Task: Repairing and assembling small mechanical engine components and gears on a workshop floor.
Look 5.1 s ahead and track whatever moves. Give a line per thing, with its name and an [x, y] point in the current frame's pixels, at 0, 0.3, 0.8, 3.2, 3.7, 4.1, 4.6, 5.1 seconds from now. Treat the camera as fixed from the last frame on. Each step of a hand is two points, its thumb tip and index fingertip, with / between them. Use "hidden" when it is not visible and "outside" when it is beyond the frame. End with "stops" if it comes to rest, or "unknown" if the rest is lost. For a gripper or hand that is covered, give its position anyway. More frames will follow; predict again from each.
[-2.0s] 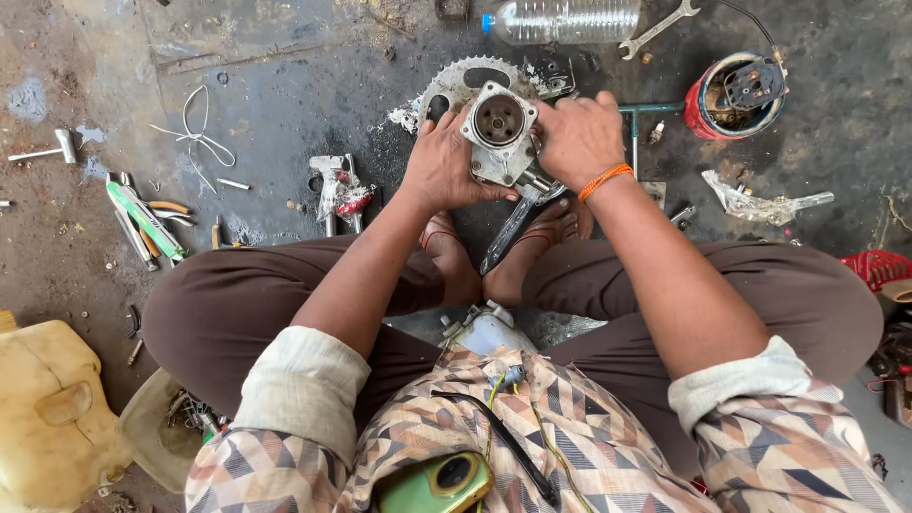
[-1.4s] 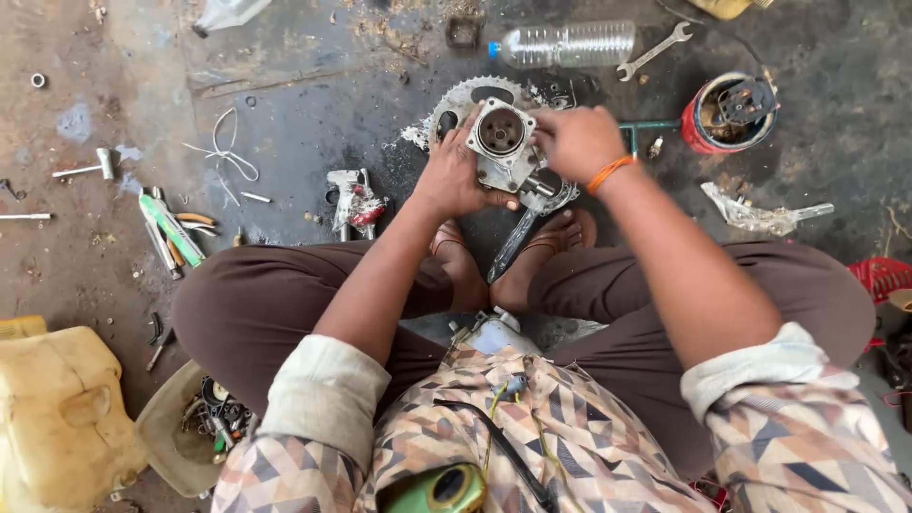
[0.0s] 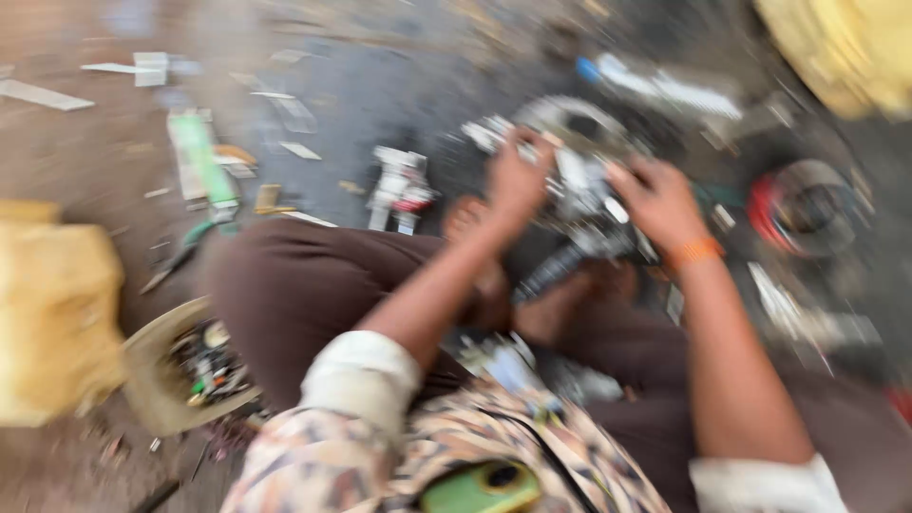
silver aluminium gearbox housing: [577, 178] [581, 196] [574, 163] stops
brass flanged pump housing: hidden hidden hidden hidden hidden hidden [767, 442] [744, 435]
left hand: [549, 142]/[535, 138] [557, 154]/[528, 149] [547, 159]/[511, 126] unknown
right hand: [611, 172]/[625, 185] [615, 177]/[627, 191] [698, 200]/[703, 185] [567, 319]/[573, 259] [812, 325]/[884, 272] [771, 402]/[787, 397] [670, 393]/[678, 398] [721, 439]/[741, 428]

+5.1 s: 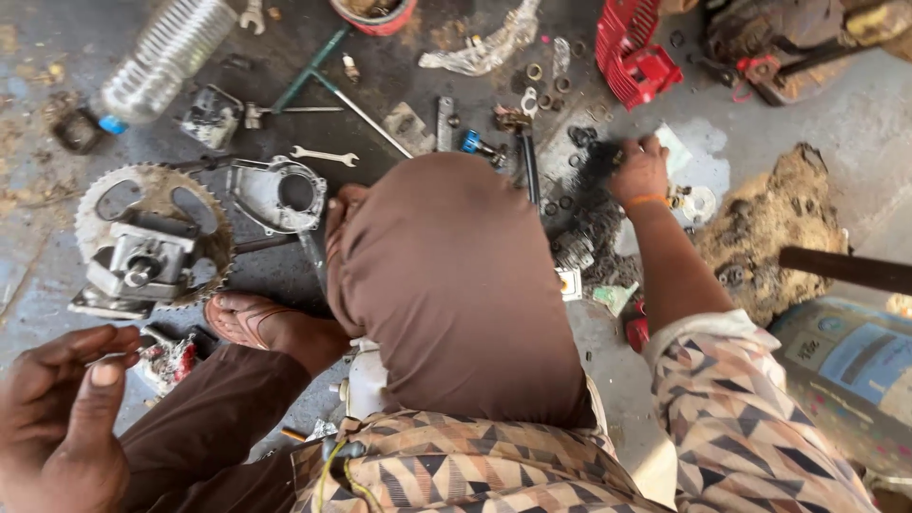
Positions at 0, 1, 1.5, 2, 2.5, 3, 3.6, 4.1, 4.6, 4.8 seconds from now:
brass flanged pump housing: [621, 155] outside [50, 511] [111, 410] [161, 350] [181, 331] [188, 330] [194, 329] [197, 330] [250, 350]
black rubber seal ring: hidden hidden hidden hidden hidden hidden hidden [592, 148] [607, 138] [607, 132]
left hand: [105, 360]/[98, 348] outside [150, 456]/[92, 411] [61, 422]/[120, 393] [110, 367]/[153, 342] [131, 342]/[171, 325] [138, 333]/[177, 321] [148, 325]/[183, 311] [156, 324]/[191, 309] [214, 343]/[246, 314]
right hand: [617, 175]/[620, 147] [150, 510]/outside [174, 459]/[135, 457] [602, 46]/[615, 51] [610, 163]/[616, 154] [592, 155]/[599, 151] [591, 148]/[597, 139] [593, 150]/[598, 147] [623, 138]/[620, 137] [643, 133]/[638, 125]

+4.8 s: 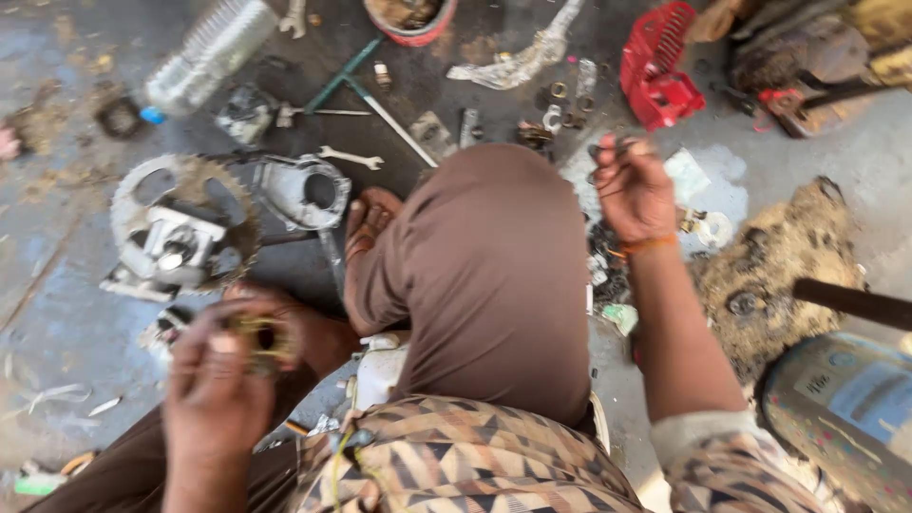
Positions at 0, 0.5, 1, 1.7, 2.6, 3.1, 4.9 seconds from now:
brass flanged pump housing: [261, 339] [267, 393] [272, 411] [236, 342] [301, 344] [250, 408] hidden
black rubber seal ring: [604, 150] [318, 377] hidden hidden hidden hidden hidden
left hand: [228, 333]/[258, 309] [220, 414]/[304, 345] [271, 429]/[286, 377] [174, 350]/[203, 333] [279, 355]/[285, 318] [246, 418]/[256, 386] outside
right hand: [638, 150]/[634, 143] [337, 397]/[328, 379] [345, 387]/[309, 339] [612, 157]/[624, 150] [548, 188]/[554, 189] [298, 430]/[275, 416] unknown

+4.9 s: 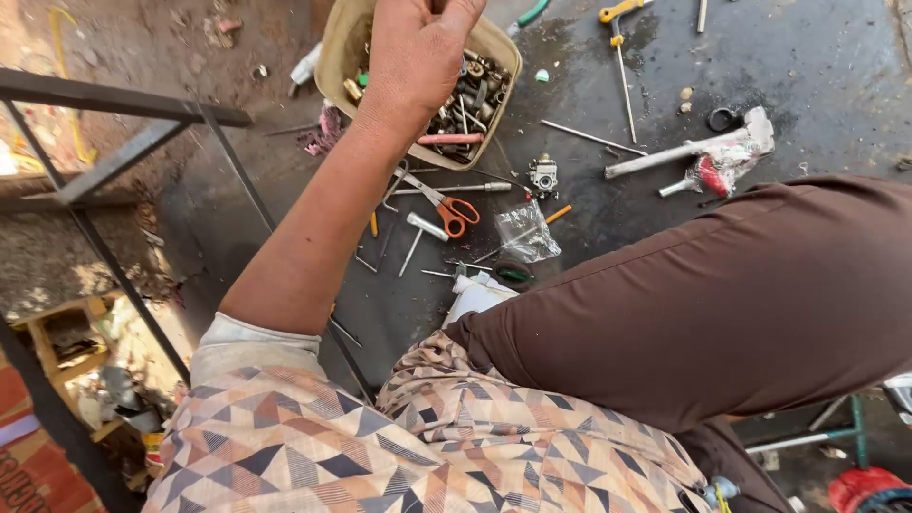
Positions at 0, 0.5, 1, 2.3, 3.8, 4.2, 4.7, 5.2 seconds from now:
left hand: outside/[458, 16] [529, 16]/[521, 22] outside outside outside outside outside outside

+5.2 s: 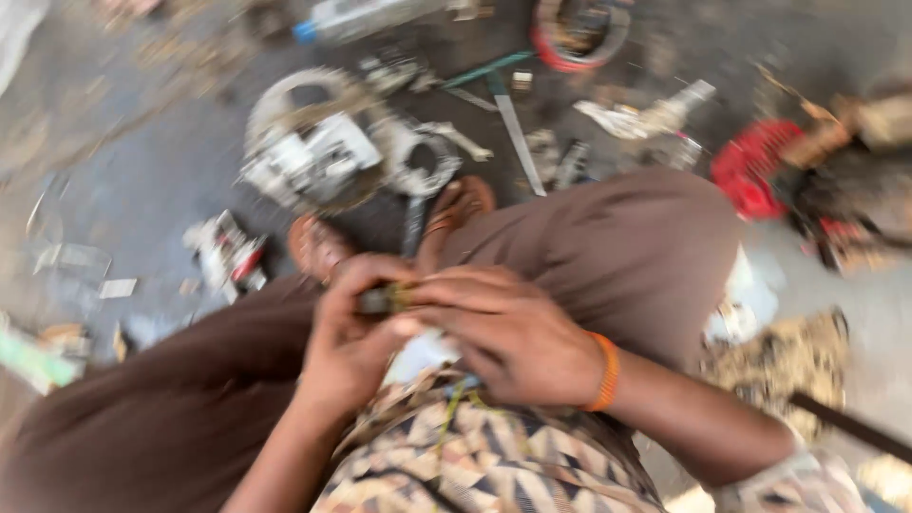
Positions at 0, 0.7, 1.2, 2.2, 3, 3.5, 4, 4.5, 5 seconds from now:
brass flanged pump housing: [386, 298] [387, 288] [429, 260] [487, 255] [400, 340] [413, 324] [388, 362] [381, 353] [385, 287]
small brass bushing ring: [593, 226] [703, 173] hidden hidden hidden hidden hidden hidden hidden
small brass bushing ring: hidden hidden hidden [769, 105] [458, 307] [447, 296] hidden hidden hidden
left hand: [422, 322]/[414, 284] [387, 282]/[387, 268] [431, 260]/[428, 240] [488, 275]/[494, 233] [432, 364]/[414, 309] [430, 361]/[419, 294] [329, 344]/[391, 314] [320, 337]/[384, 307] [389, 250]/[384, 251]
right hand: [453, 337]/[422, 306] [705, 172]/[708, 161] [656, 186]/[662, 171] [767, 124]/[774, 116] [470, 331]/[467, 311] [436, 368]/[451, 290] [393, 378]/[410, 311] [391, 379]/[403, 306] [804, 84]/[847, 49]

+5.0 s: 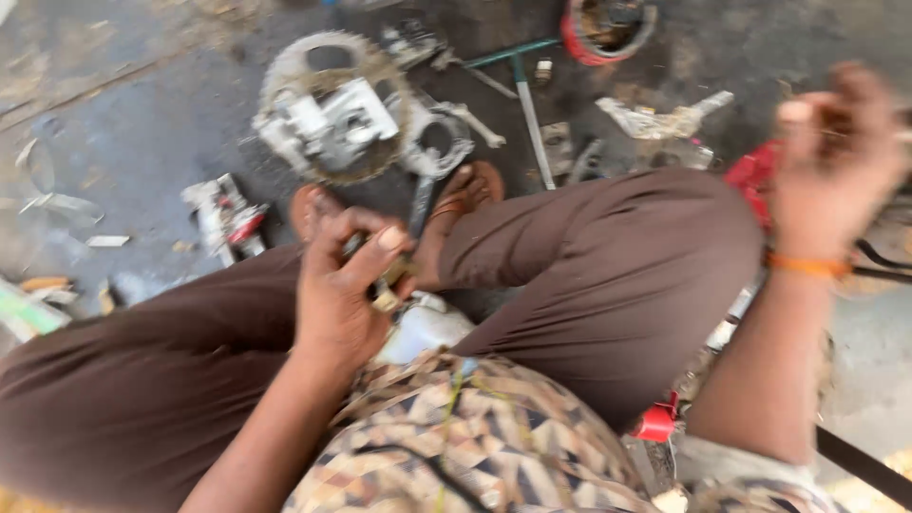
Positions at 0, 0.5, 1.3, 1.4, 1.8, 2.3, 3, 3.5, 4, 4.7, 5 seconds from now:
brass flanged pump housing: [382, 275] [415, 252] [437, 255] [454, 251] [485, 281] [355, 340] [310, 335] [333, 327] [342, 338] [380, 284] [385, 271]
oval silver flange plate: [644, 186] [644, 186] [686, 134] [755, 79] [504, 236] [372, 298] [322, 307] [355, 290] [355, 303] hidden hidden
left hand: [389, 240]/[384, 240] [404, 242]/[411, 220] [436, 230]/[441, 217] [449, 224]/[455, 206] [471, 241]/[490, 208] [329, 297]/[366, 278] [248, 285]/[309, 281] [251, 318]/[299, 286] [274, 303]/[313, 291] [321, 312]/[337, 260] [391, 328]/[362, 251]
right hand: [786, 116]/[826, 89] [659, 192]/[668, 182] [684, 132]/[690, 128] [739, 92]/[761, 88] [527, 256]/[521, 231] [410, 318]/[397, 296] [348, 373]/[357, 288] [357, 339]/[360, 271] [353, 338]/[365, 287] [391, 341]/[415, 257] [405, 300]/[410, 224]

